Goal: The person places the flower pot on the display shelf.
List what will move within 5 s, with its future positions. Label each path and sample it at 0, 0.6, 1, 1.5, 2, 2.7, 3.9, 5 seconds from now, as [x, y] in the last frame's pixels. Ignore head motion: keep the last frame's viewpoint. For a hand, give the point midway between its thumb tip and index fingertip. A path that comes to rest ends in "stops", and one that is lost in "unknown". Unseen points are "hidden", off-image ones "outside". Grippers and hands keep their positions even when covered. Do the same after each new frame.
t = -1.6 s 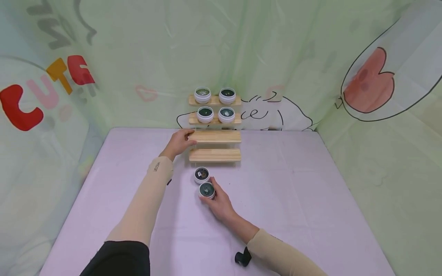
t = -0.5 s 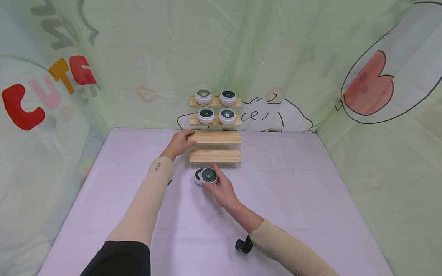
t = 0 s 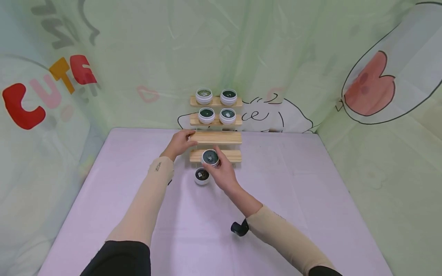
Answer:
small white flower pot with dark green top: [211, 159] [212, 138] [210, 137] [208, 135] stops
right hand: [220, 154] [222, 133] [220, 133] [219, 132] [218, 131] [218, 131] [215, 132] [221, 158]

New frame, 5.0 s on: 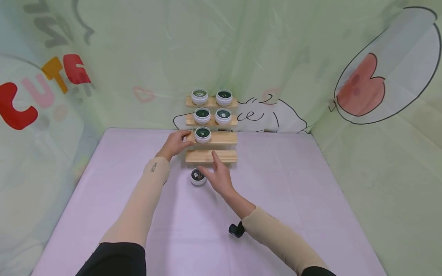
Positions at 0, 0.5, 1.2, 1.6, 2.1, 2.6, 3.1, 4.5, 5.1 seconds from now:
small white flower pot with dark brown top: [198, 176] [198, 176] [198, 176] [199, 176] [198, 176] [199, 176] [198, 175] [204, 173] [219, 157]
right hand: [217, 158] [215, 173] [214, 176] [212, 176] [210, 173] [209, 172] [209, 173] [214, 171] [228, 154]

